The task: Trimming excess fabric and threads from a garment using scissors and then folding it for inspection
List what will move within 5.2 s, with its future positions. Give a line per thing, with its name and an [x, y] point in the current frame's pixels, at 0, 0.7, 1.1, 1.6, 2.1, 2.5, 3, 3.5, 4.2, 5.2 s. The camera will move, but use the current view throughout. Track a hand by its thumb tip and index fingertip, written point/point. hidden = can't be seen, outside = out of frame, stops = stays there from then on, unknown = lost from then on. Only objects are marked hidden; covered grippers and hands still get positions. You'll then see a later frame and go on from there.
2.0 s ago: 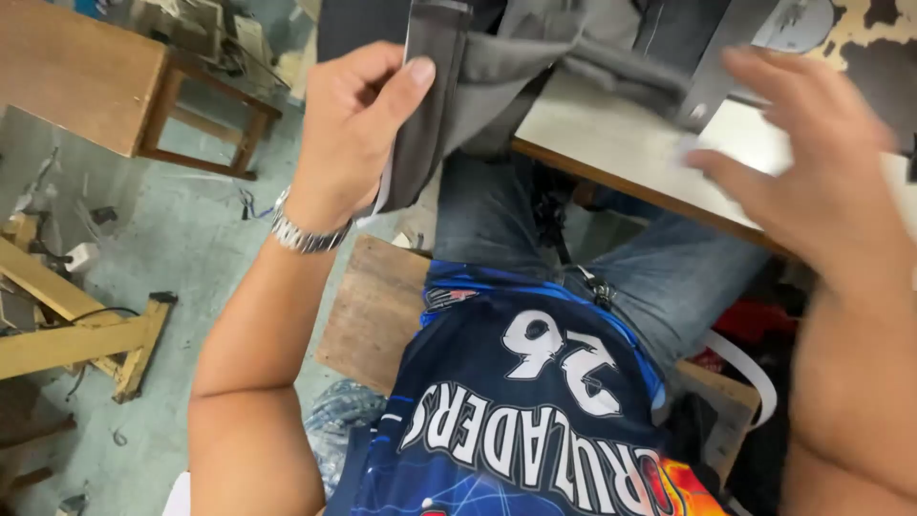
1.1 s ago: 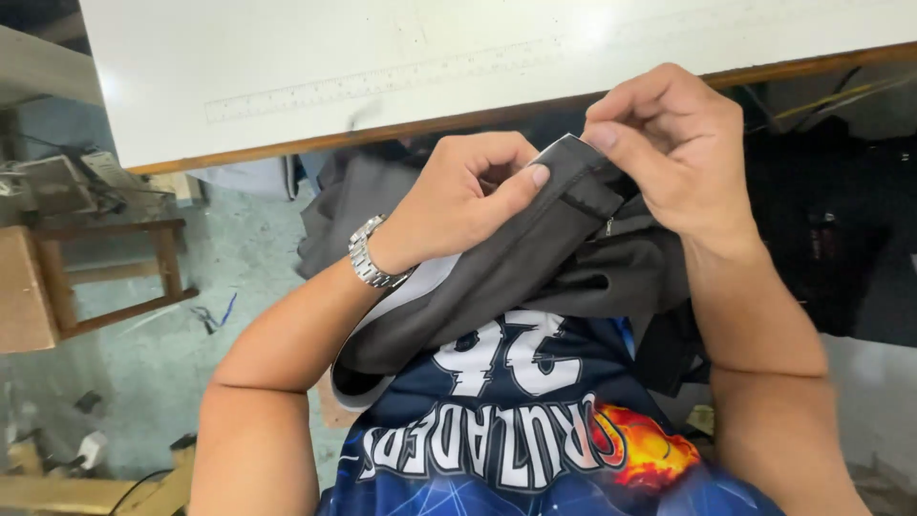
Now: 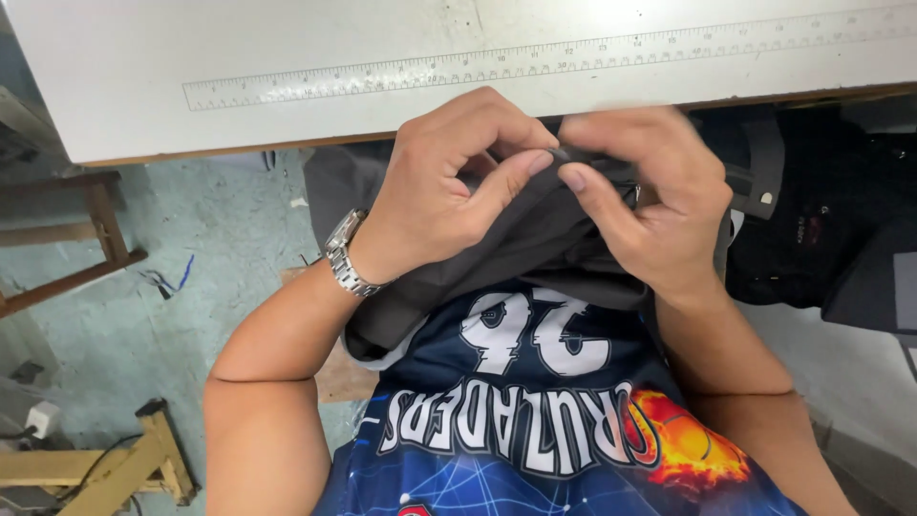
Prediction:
dark gray trousers: [530, 236] [547, 224] [533, 204] [539, 203] [526, 209] [523, 218] [536, 212] [535, 209] [507, 199] [495, 217]
left hand: [541, 153]/[547, 154] [539, 154]/[521, 160] [528, 166]/[520, 168] [513, 224]/[486, 229] [479, 266]/[449, 250] [515, 245]/[505, 241] [536, 222]/[534, 204] [502, 201]/[490, 183] [458, 220]/[461, 202] [484, 179]/[491, 174]
right hand: [563, 163]/[576, 133] [557, 116]/[569, 127] [577, 205]/[541, 225] [520, 246]/[511, 262] [502, 275]/[497, 298] [528, 213]/[528, 192] [542, 221]/[544, 219] [566, 180]/[578, 187] [458, 224]/[463, 227] [478, 198]/[482, 202]

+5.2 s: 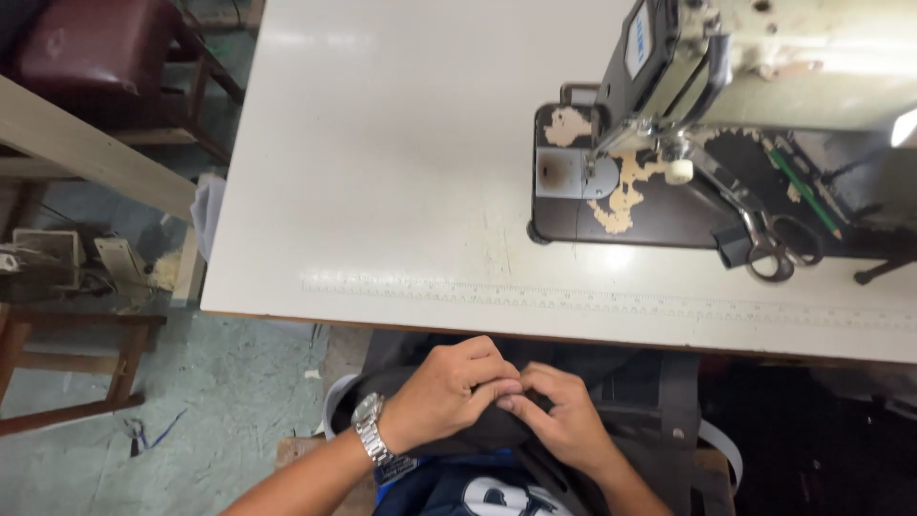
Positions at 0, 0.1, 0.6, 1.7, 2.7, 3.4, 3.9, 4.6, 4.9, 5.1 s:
dark gray trousers: [516, 416] [514, 419] [519, 417] [514, 409] [520, 416] [513, 417] [514, 415] [538, 417] outside [503, 461]
left hand: [511, 382]/[517, 379] [514, 381]/[517, 380] [514, 400]/[501, 405] [510, 403]/[502, 390] [511, 395]/[518, 374] [520, 401]/[506, 408] [518, 390]/[518, 393] [392, 370]/[409, 350] [237, 500]/outside [294, 444]/[314, 440]
right hand: [503, 397]/[505, 401] [506, 393]/[507, 399] [503, 411]/[518, 425] [515, 390]/[511, 396] [520, 395]/[551, 418] [503, 408]/[505, 423] [503, 407]/[505, 415] [623, 401]/[616, 396] outside [628, 422]/[608, 400]

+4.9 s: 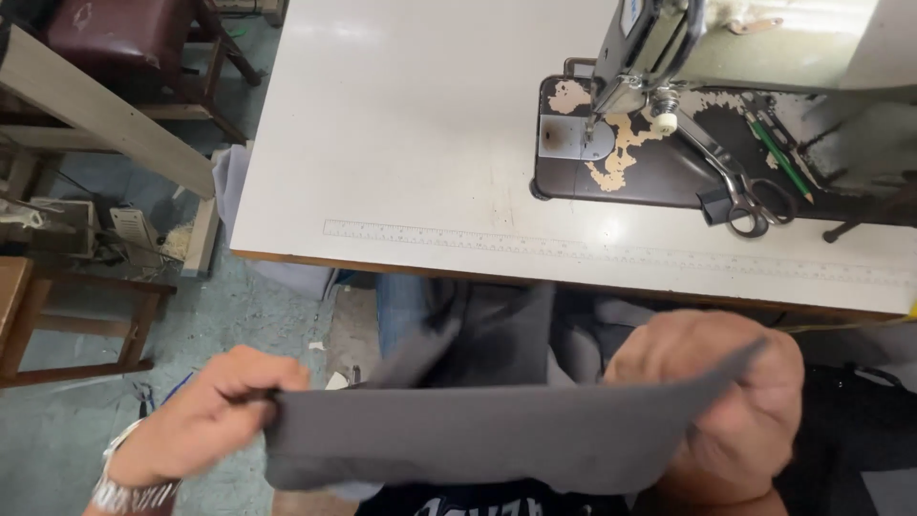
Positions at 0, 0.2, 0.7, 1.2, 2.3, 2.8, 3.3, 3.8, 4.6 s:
dark gray trousers: [502, 416] [501, 401] [498, 375] [516, 379] [515, 371] [510, 372] [504, 365] [506, 362] [501, 368]
left hand: [268, 409]/[279, 430] [308, 390]/[325, 389] [259, 382]/[259, 380] [514, 351]/[513, 354] [513, 337]/[505, 336] [513, 350]/[501, 343] [503, 332]/[489, 339] [499, 352]/[490, 341] [498, 354]/[490, 356]
right hand: [671, 383]/[675, 414] [613, 352]/[597, 342] [630, 350]/[617, 336] [508, 367]/[518, 382] [498, 358]/[510, 365] [500, 351]/[507, 369] [496, 349]/[494, 358] [502, 338]/[505, 360] [498, 346]/[522, 361]

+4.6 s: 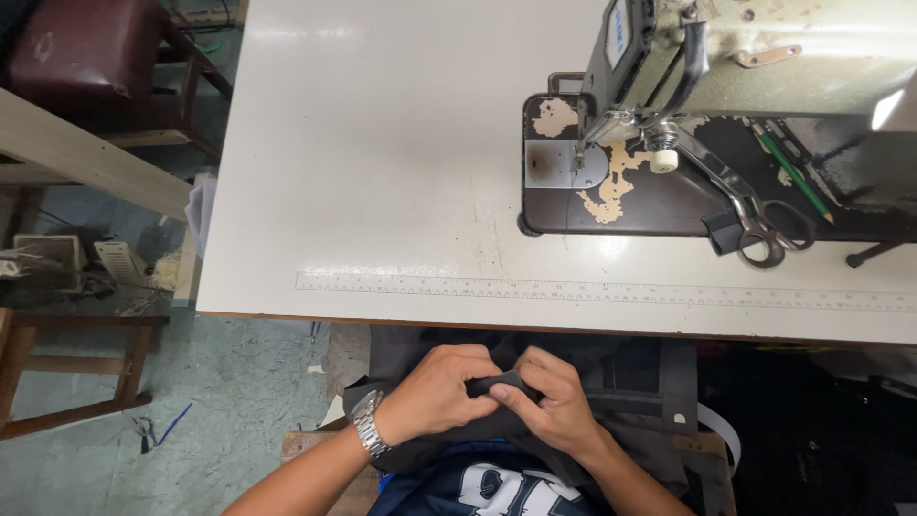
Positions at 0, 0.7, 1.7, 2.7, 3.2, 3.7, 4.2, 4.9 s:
left hand: [498, 394]/[489, 395] [503, 398]/[477, 407] [508, 394]/[468, 401] [490, 384]/[481, 393] [484, 383]/[462, 396] [507, 382]/[497, 380] [501, 384]/[481, 393] [487, 376]/[476, 389]
right hand: [496, 386]/[524, 399] [506, 392]/[497, 387] [509, 377]/[515, 395] [485, 404]/[495, 412] [481, 409]/[490, 411] [509, 366]/[510, 373] [503, 384]/[503, 377] [497, 378]/[502, 394]

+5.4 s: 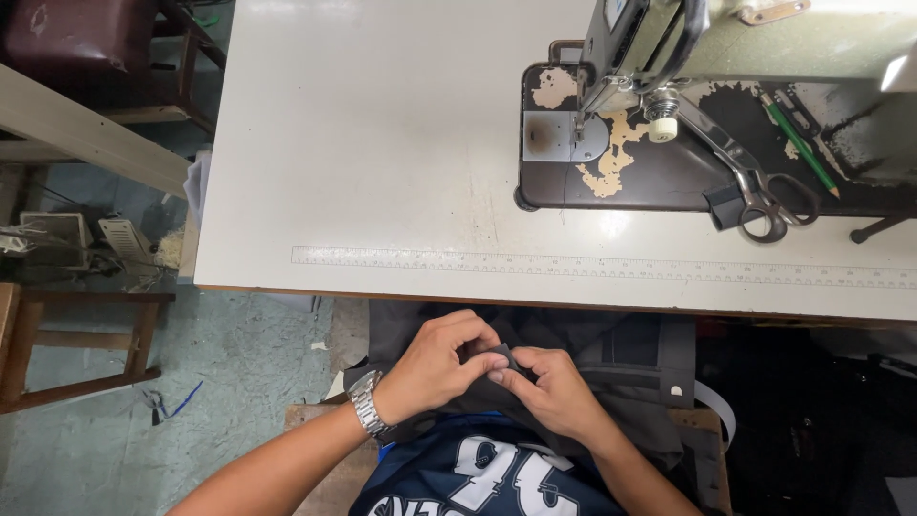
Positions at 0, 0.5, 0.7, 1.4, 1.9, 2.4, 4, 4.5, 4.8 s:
dark gray trousers: [502, 387] [507, 389] [506, 393] [541, 379] [565, 451] [524, 384] hidden [559, 345] [562, 342]
left hand: [502, 358]/[491, 355] [506, 362]/[499, 365] [509, 369]/[500, 365] [524, 348]/[515, 342] outside [502, 354]/[495, 312] unknown
right hand: [492, 371]/[513, 389] [486, 374]/[482, 382] [491, 374]/[492, 387] [562, 299]/[587, 318] [764, 253]/[752, 237] [492, 324]/[503, 350] unknown

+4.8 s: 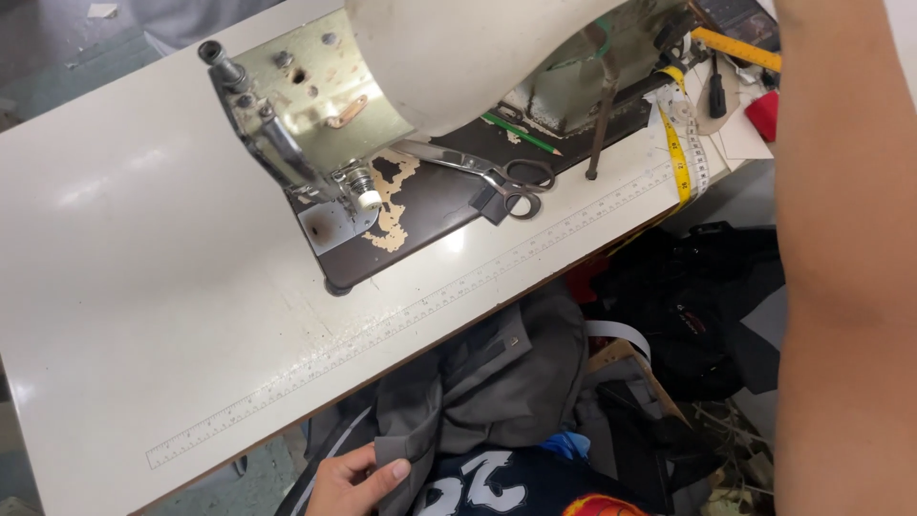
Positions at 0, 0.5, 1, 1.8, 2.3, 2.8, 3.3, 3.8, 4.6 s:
dark gray trousers: [466, 387] [438, 431] [429, 441] [447, 443] outside [427, 491] [436, 459] [437, 442] [433, 432]
small metal hook fastener: hidden hidden [450, 433] [493, 401] [467, 402] [442, 403] [416, 404] [439, 379] [439, 387]
left hand: [407, 461]/[414, 453] [457, 415]/[433, 441] [447, 441]/[427, 468] [445, 411]/[422, 442] outside [391, 423]/[385, 435] [420, 413]/[407, 415] [425, 410]/[417, 422] [423, 402]/[422, 421]

